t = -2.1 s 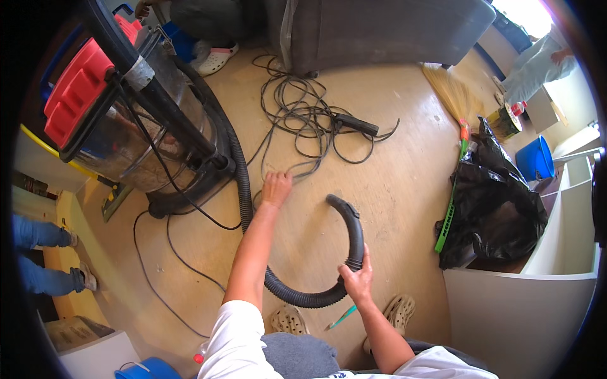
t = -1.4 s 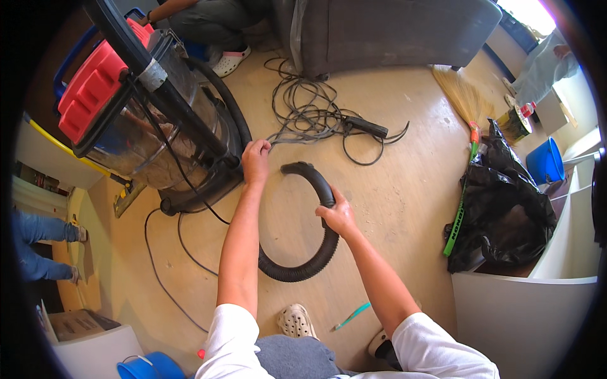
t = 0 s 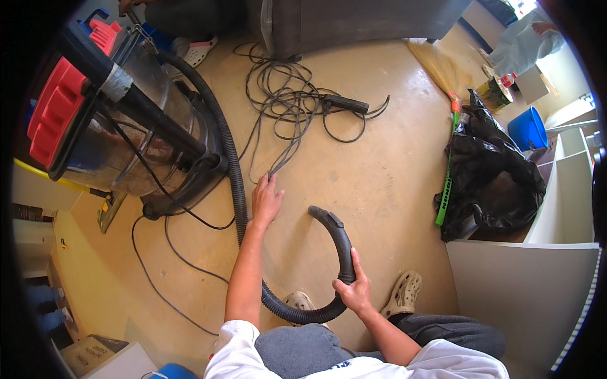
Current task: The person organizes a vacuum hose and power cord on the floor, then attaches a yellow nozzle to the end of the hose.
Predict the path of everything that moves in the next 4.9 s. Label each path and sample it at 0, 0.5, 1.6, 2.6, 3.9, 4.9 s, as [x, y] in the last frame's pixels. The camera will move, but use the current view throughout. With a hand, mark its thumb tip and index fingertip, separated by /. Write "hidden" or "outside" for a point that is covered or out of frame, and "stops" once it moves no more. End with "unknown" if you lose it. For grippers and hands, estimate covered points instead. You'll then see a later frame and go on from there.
black ribbed vacuum hose: [305, 316] [296, 307] [307, 323] [314, 301] [332, 304] [337, 287]
left hand: [281, 191]/[274, 174] [238, 167]/[243, 152] [260, 179]/[257, 165] [265, 187]/[262, 174] [319, 321]/[325, 298] [324, 296]/[326, 283]
right hand: [339, 282]/[353, 249] [329, 265]/[340, 230] [356, 302]/[377, 274] [367, 264]/[388, 236] [392, 281]/[416, 264] [391, 245]/[413, 223]

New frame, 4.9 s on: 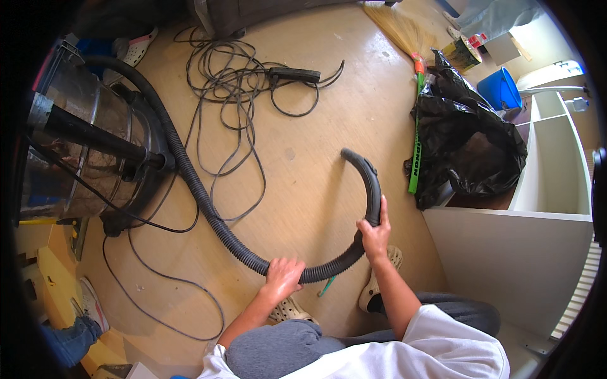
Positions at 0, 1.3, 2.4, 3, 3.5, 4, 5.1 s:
black ribbed vacuum hose: [311, 275] [311, 229] [306, 207] [234, 292] [211, 299] [202, 296] [174, 295]
teal toothbrush: [327, 285] [327, 285] [327, 285] [327, 285] [327, 285] [370, 247] hidden
left hand: [300, 285]/[299, 271] [283, 241]/[289, 218] [276, 236]/[272, 214] [313, 328]/[325, 295] [286, 326]/[300, 284] [273, 321]/[288, 282] [238, 327]/[247, 296]
right hand: [362, 223]/[383, 196] [394, 176]/[413, 160] [395, 141]/[410, 124] [326, 302]/[339, 295] [325, 283]/[332, 287] [374, 244]/[370, 247] [361, 212]/[356, 203]

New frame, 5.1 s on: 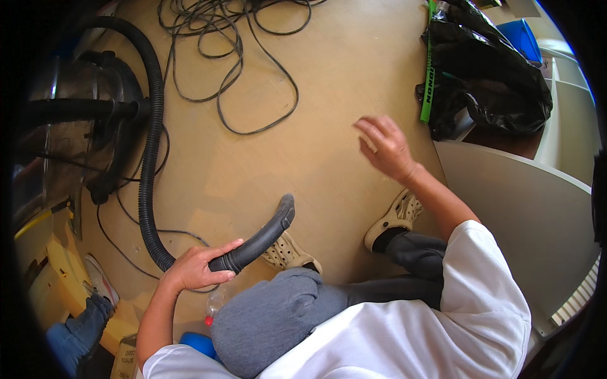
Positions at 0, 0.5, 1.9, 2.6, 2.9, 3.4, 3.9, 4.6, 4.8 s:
black ribbed vacuum hose: [159, 254] [145, 237] [195, 262] [271, 144] [259, 147] [276, 116] [231, 122] [198, 146] [191, 136]
long black power cord: [211, 24] [211, 24] [211, 24] [211, 24] [211, 24] [209, 210] [160, 242] [157, 265] [154, 268]
left hand: [230, 279]/[239, 242] [247, 246]/[249, 222] [267, 268]/[259, 229] [298, 185]/[252, 150] [229, 260]/[213, 260] [222, 250]/[215, 252] [167, 290]/[167, 292] [168, 318]/[168, 317] [158, 324]/[158, 324]
right hand: [365, 136]/[357, 125] [289, 229]/[270, 214] [298, 206]/[284, 204] [289, 96]/[262, 33] [325, 198]/[275, 197] [309, 204]/[277, 196] [222, 225]/[207, 207] [194, 247]/[179, 232] [176, 246]/[162, 231]

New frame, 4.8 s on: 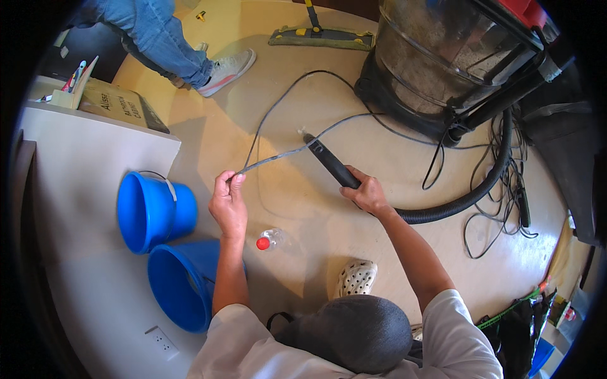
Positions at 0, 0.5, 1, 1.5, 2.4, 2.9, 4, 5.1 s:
black ribbed vacuum hose: [460, 205] [467, 213] [465, 189] [459, 173] [459, 186] [440, 165] [307, 137] [320, 128]
long black power cord: [285, 154] [292, 165] [262, 109] [255, 88] [254, 97] [304, 148] [307, 167] [305, 158]
left hand: [237, 177]/[233, 174] [246, 186]/[240, 183] [249, 151]/[241, 148] [244, 120]/[239, 123] [255, 141]/[248, 133] [316, 204]/[311, 197] [330, 204]/[325, 203] [327, 204]/[323, 203]
right hand: [343, 192]/[345, 169] [374, 201]/[378, 180] [357, 142]/[366, 123] [340, 121]/[349, 108] [360, 119]/[371, 104] [329, 94]/[336, 81] [253, 102]/[258, 90] [266, 93]/[269, 80]

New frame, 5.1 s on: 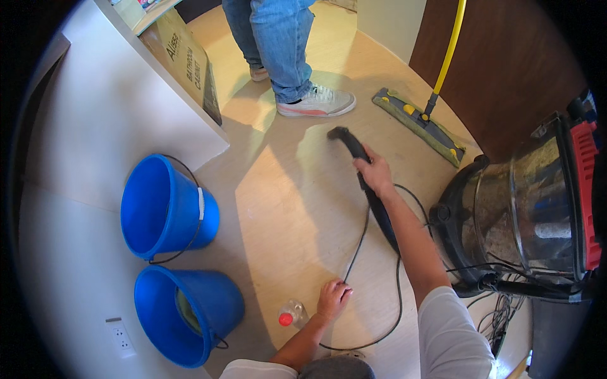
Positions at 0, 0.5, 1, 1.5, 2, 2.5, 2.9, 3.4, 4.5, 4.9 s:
black ribbed vacuum hose: [387, 227] [381, 224] [376, 230] [383, 269] [368, 179] [399, 288] [457, 337] [462, 320] [462, 363] [473, 346]
long black power cord: [358, 248] [359, 250] [357, 254] [354, 258] [356, 248] [352, 254] [367, 277] [389, 307] [386, 290] [386, 290]
left hand: [351, 292]/[347, 289] [353, 292]/[349, 289] [352, 293]/[348, 289] [349, 287]/[349, 286] [347, 285]/[350, 282] [345, 287]/[350, 283] [352, 306]/[360, 301] [357, 347]/[366, 344] [408, 245]/[412, 231] [400, 245]/[399, 223]
right hand: [357, 162]/[363, 146] [356, 156]/[364, 140] [352, 169]/[361, 152] [357, 220]/[366, 199] [363, 189]/[376, 176] [368, 239]/[372, 220] [388, 289]/[396, 269] [411, 235]/[424, 217] [418, 342]/[436, 326] [433, 305]/[451, 283]

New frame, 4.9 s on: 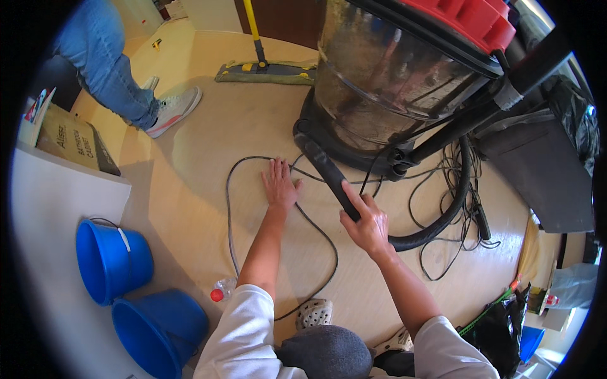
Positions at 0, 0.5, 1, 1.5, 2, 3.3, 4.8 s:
black ribbed vacuum hose: [427, 234] [414, 233] [492, 251] [420, 292] [402, 292] [414, 275] [429, 278]
long black power cord: [308, 220] [308, 220] [308, 220] [308, 220] [308, 220] [447, 176] [439, 168]
left hand: [301, 181]/[287, 162] [296, 205]/[286, 202] [312, 195]/[304, 181] [438, 242]/[457, 245] [390, 257]/[389, 256] [471, 230]/[470, 226] [468, 225]/[466, 225]
right hand: [346, 215]/[346, 183] [323, 211]/[322, 177] [464, 297]/[483, 275] [481, 326]/[487, 325] [460, 303]/[470, 301] [489, 298]/[497, 295] [487, 285]/[495, 282]

